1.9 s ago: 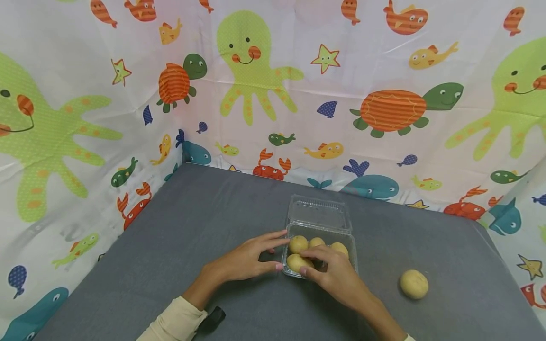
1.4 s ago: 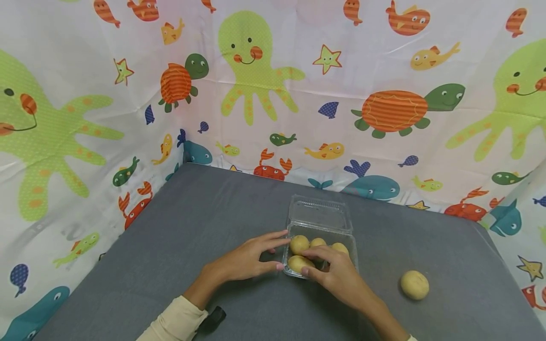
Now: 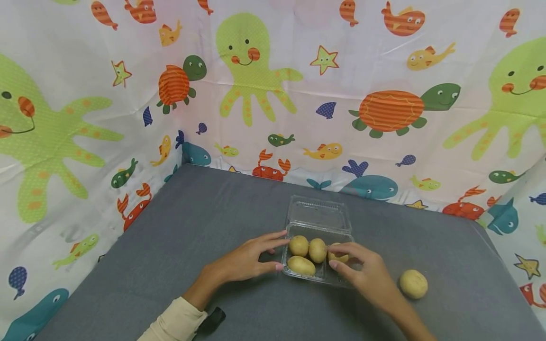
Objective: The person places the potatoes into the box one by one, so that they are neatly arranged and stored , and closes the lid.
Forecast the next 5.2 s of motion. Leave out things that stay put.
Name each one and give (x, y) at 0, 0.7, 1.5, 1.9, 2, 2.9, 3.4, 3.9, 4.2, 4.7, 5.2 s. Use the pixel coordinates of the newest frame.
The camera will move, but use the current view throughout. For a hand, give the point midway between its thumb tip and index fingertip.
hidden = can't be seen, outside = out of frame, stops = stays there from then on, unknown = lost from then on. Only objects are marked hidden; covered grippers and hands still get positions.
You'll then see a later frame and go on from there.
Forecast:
right hand: (331, 255) (350, 253) (376, 252) (387, 252) (390, 252) (401, 256) (405, 261) (407, 266) (408, 271) (409, 278) (409, 280)

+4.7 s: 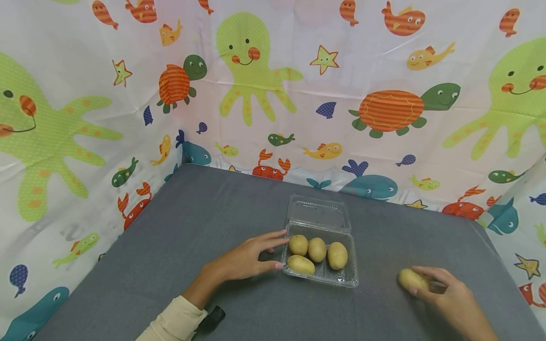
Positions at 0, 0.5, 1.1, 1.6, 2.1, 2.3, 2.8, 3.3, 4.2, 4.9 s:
plump yellow potato: (413, 281) (413, 281) (413, 281) (410, 279) (407, 275) (406, 271) (399, 264) (390, 258) (371, 255) (357, 255)
right hand: (409, 277) (409, 279) (408, 279) (406, 276) (402, 270) (400, 267) (394, 260) (385, 254) (367, 253) (356, 252)

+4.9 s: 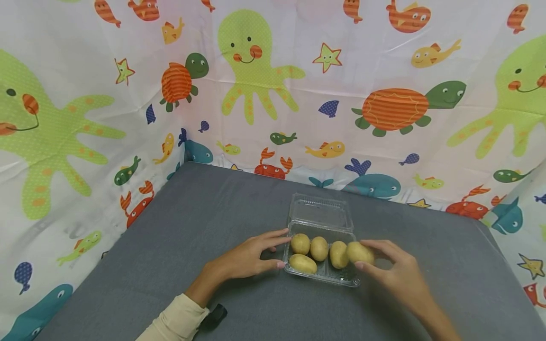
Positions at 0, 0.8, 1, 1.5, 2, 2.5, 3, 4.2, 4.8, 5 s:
plump yellow potato: (360, 255) (345, 260) (343, 261) (339, 262) (335, 264) (334, 266) stops
right hand: (358, 252) (343, 257) (341, 258) (338, 259) (333, 261) (331, 263) (331, 264) (336, 260) (340, 248) (340, 244)

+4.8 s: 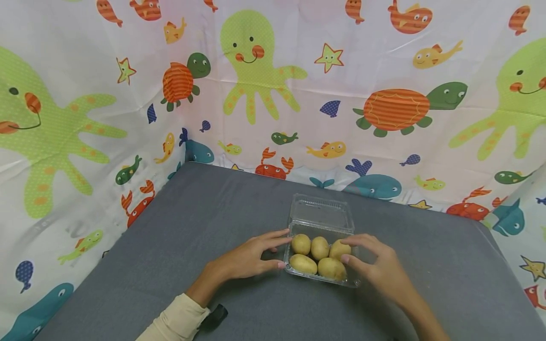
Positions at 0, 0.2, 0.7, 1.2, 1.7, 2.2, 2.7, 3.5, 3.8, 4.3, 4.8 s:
right hand: (341, 248) (341, 244) (339, 233) (338, 219) (349, 209) (350, 209) (352, 213) (351, 220) (351, 220) (355, 216) (360, 214)

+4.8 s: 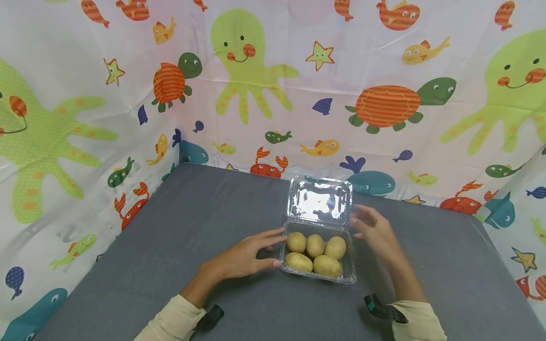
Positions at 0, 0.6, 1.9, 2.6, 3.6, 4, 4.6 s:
clear plastic box with hinged lid: (319, 233) (320, 233) (320, 236) (320, 244) (319, 250) stops
right hand: (354, 211) (356, 209) (363, 211) (359, 217) (353, 233) (352, 237) (349, 243)

